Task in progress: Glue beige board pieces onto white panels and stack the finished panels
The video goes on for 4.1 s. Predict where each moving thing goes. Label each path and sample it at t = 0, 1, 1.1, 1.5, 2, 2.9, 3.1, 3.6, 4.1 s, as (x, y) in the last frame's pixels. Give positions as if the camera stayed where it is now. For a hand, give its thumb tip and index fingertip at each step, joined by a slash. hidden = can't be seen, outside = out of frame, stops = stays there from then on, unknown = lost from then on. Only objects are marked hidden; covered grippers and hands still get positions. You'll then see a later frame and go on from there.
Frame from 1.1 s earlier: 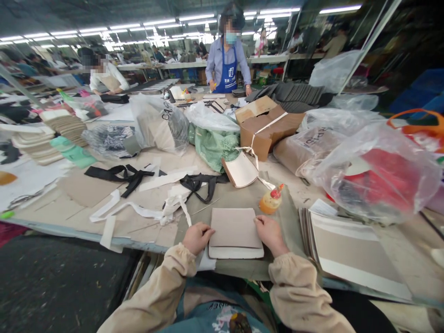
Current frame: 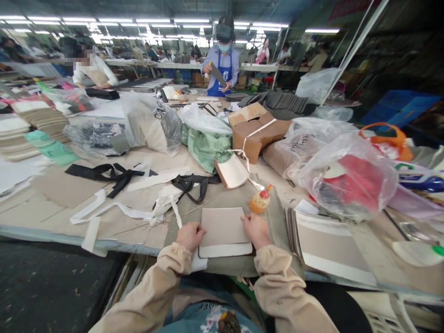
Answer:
beige board piece: (224, 226) (225, 228) (225, 228) (225, 229) (223, 229) (237, 247) (240, 248) (217, 246) (214, 248)
white panel: (225, 235) (225, 235) (225, 235) (225, 235) (224, 237) (238, 255) (242, 255) (217, 254) (216, 256)
left hand: (204, 230)/(201, 234) (205, 238)/(207, 227) (210, 244)/(207, 226) (208, 246)/(206, 226) (207, 229)/(201, 217) (218, 238)/(218, 231) (224, 244)/(221, 234) (200, 240)/(201, 230) (196, 247)/(199, 234)
right hand: (243, 217)/(245, 221) (244, 219)/(245, 220) (243, 219)/(245, 220) (243, 219)/(246, 222) (243, 220)/(246, 225) (261, 233)/(258, 237) (266, 233)/(262, 238) (242, 270)/(242, 229) (240, 264)/(243, 229)

